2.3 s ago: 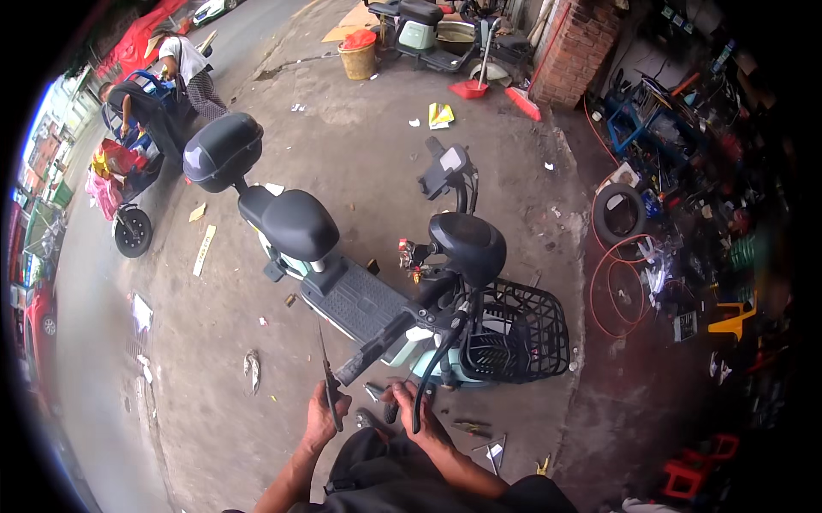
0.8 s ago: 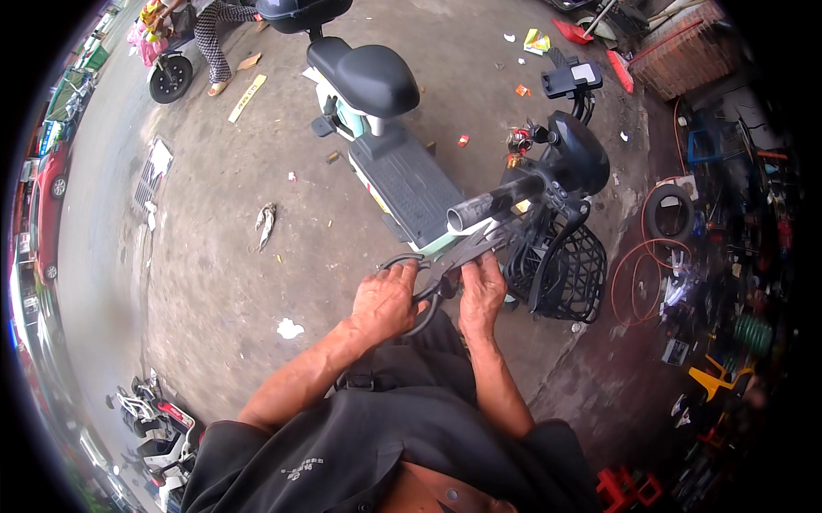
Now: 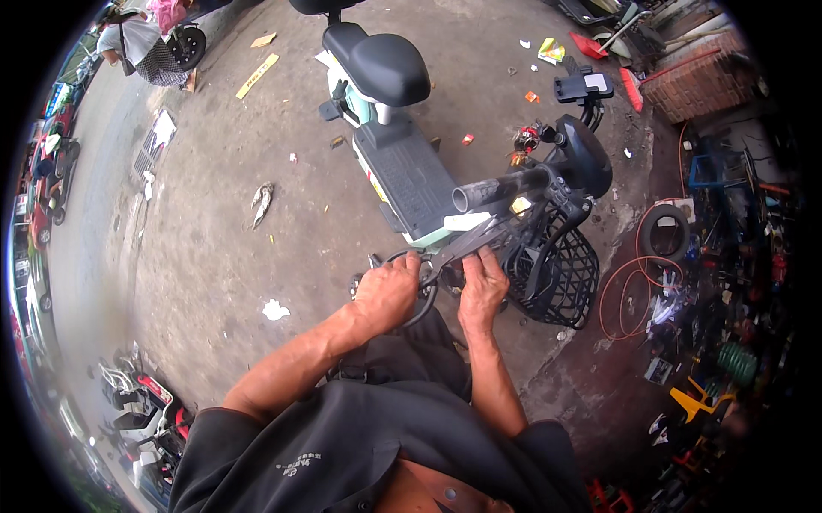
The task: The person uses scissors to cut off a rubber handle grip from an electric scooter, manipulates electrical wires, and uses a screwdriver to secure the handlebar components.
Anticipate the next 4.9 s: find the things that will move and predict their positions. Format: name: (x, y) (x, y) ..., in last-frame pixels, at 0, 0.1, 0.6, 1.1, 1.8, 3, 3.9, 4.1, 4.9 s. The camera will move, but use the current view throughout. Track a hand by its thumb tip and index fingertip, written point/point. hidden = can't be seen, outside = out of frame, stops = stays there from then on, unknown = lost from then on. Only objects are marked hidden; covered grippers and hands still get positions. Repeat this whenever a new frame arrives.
large black-handled scissors: (438, 263) (438, 262) (441, 262) (434, 272) (447, 273) (469, 229) (448, 236) (437, 259) (459, 255)
thin black electrical cable: (496, 241) (495, 242) (495, 238) (500, 238) (502, 243) (497, 233) (499, 231) (498, 230) (511, 225)
left hand: (405, 286)/(405, 259) (403, 284)/(405, 259) (423, 292)/(413, 271) (408, 299)/(412, 284) (405, 316)/(432, 313) (483, 246)/(480, 223) (442, 267)/(439, 232) (423, 298)/(415, 263) (428, 290)/(430, 252)
right hand: (471, 251)/(467, 238) (470, 251)/(466, 239) (473, 251)/(467, 244) (486, 254)/(482, 256) (501, 258)/(488, 264) (494, 255)/(496, 260) (494, 246)/(489, 240) (493, 244)/(487, 238) (498, 239)/(491, 234)

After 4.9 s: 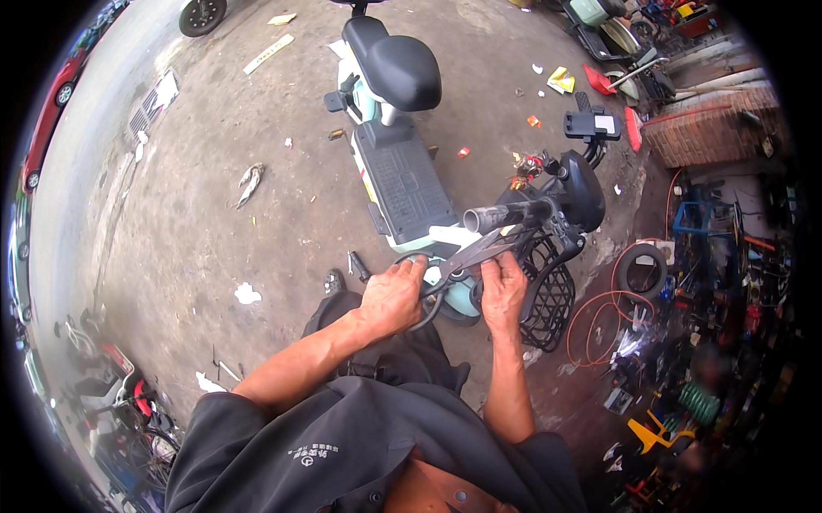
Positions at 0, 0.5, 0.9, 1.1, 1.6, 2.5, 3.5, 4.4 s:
large black-handled scissors: (447, 267) (436, 262) (453, 233) (456, 235) (459, 225) (432, 251) (447, 253) (448, 253)
thin black electrical cable: (503, 246) (501, 239) (485, 254) (485, 256) (481, 251) (493, 249) (501, 251) (502, 248)
left hand: (412, 297)/(419, 260) (415, 301)/(411, 263) (469, 270)/(465, 249) (473, 268)/(468, 246) (466, 257)/(467, 237) (394, 279)/(408, 246) (403, 268)/(422, 233) (409, 268)/(424, 239)

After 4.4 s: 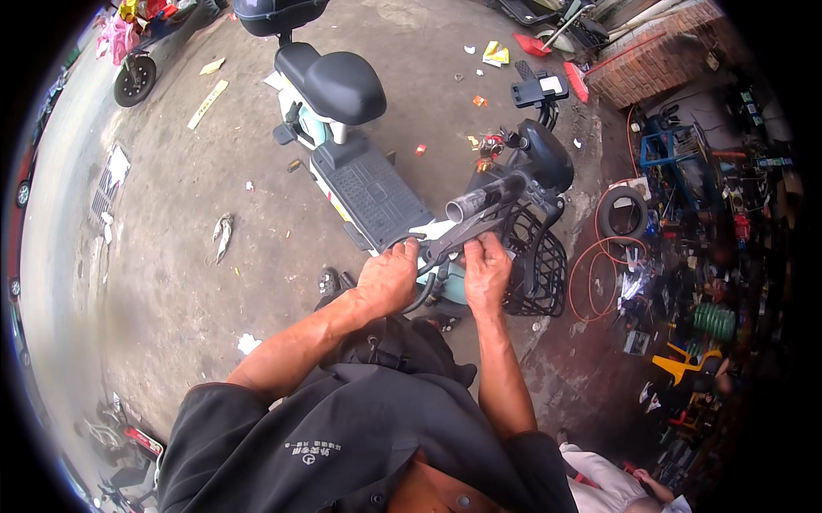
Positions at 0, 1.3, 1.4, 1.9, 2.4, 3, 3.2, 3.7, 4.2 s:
large black-handled scissors: (435, 250) (442, 262) (443, 265) (444, 207) (443, 200) (436, 212) (441, 216) (442, 204) (443, 202)
thin black electrical cable: (485, 231) (489, 232) (488, 233) (478, 233) (474, 234) (469, 245) (471, 240) stops
left hand: (402, 275)/(408, 244) (407, 308)/(432, 299) (410, 308)/(436, 301) (467, 247)/(466, 223) (463, 228)/(460, 212) (455, 254)/(453, 229) (465, 253)/(459, 231) (463, 244)/(461, 224) (461, 242)/(460, 223)
right hand: (472, 239)/(466, 239) (494, 248)/(481, 253) (495, 248)/(482, 253) (483, 247)/(476, 245) (479, 244)/(475, 249) (473, 253)/(471, 245) (475, 245)/(473, 243) (480, 241)/(474, 239) (479, 238)/(474, 238)

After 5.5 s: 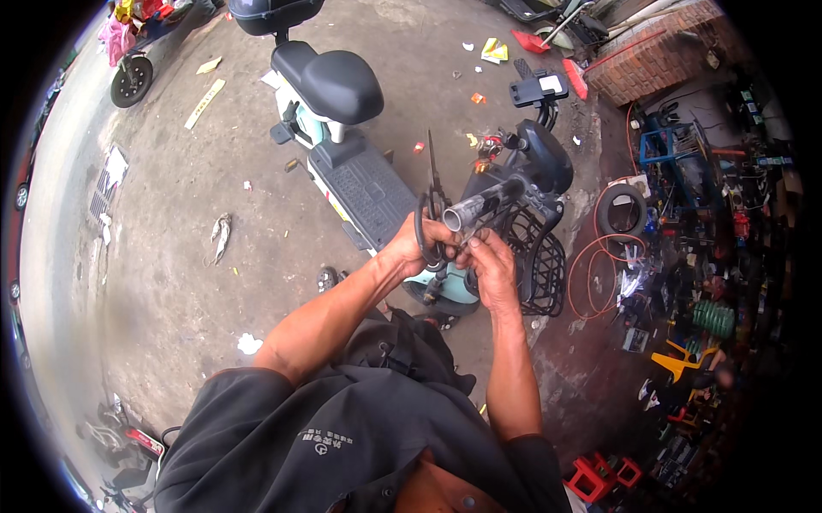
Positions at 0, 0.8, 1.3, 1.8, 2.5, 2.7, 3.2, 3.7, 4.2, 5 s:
large black-handled scissors: (434, 199) (436, 200) (435, 190) (451, 205) (443, 210) (421, 205) (440, 199) (438, 193) (441, 202) (387, 259)
left hand: (456, 236)/(459, 234) (460, 239)/(457, 225) (459, 239)/(458, 224) (459, 240)/(460, 217) (461, 238)/(458, 222) (451, 236)/(451, 231) (467, 242)/(461, 226) (465, 242)/(457, 229) (469, 242)/(461, 233) (354, 273)/(371, 252)

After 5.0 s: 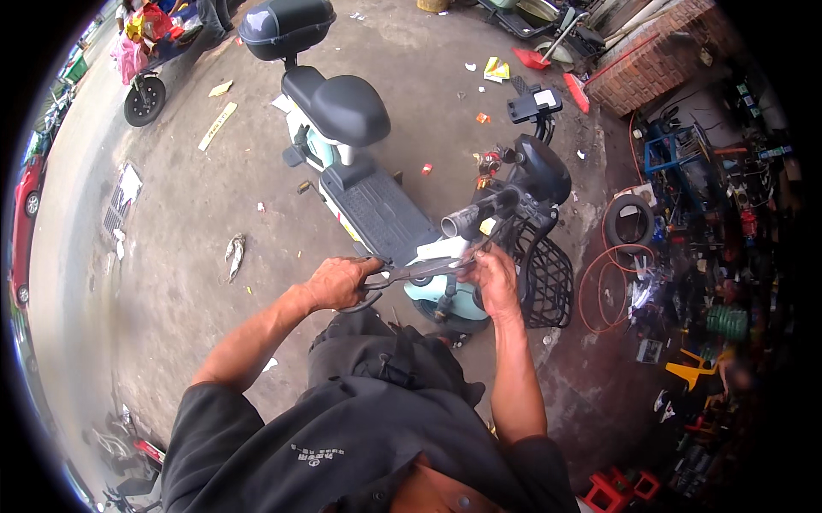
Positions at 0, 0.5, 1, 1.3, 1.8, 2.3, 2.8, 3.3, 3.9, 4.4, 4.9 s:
large black-handled scissors: (396, 274) (412, 270) (421, 266) (432, 263) (424, 267) (443, 250) (442, 221) (461, 248) (411, 214) (411, 273) (445, 244)
thin black electrical cable: (473, 251) (486, 253) (490, 252) (490, 253) (483, 255) (475, 260) (471, 255) (473, 250) (478, 263) stops
left hand: (364, 288)/(379, 267) (375, 278)/(392, 262) (390, 270)/(409, 253) (400, 265)/(421, 246) (392, 262)/(402, 249) (468, 265)/(464, 252) (468, 257)/(469, 236) (466, 238)/(463, 230) (412, 235)/(409, 218) (393, 299)/(399, 281) (464, 271)/(460, 250)

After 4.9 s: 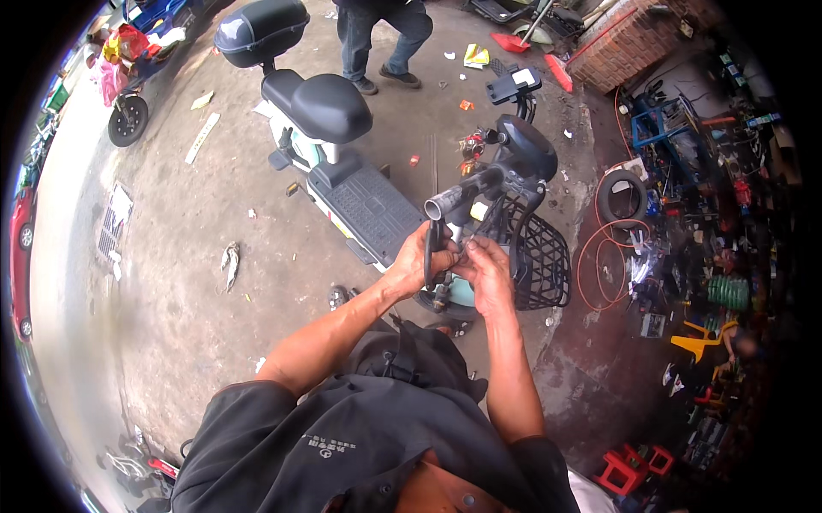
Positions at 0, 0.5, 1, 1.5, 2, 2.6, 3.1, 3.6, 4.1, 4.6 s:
large black-handled scissors: (434, 231) (432, 218) (420, 218) (404, 248) (388, 243) (388, 241) (382, 237) (384, 240) (368, 249) (335, 263)
left hand: (456, 256)/(450, 235) (455, 244)/(449, 224) (449, 241)/(444, 225) (386, 268)/(395, 251) (347, 232)/(366, 216) (340, 236)/(358, 222) (337, 240)/(355, 225) (339, 241)/(353, 224) (321, 249)/(338, 232) (306, 279)/(316, 263)

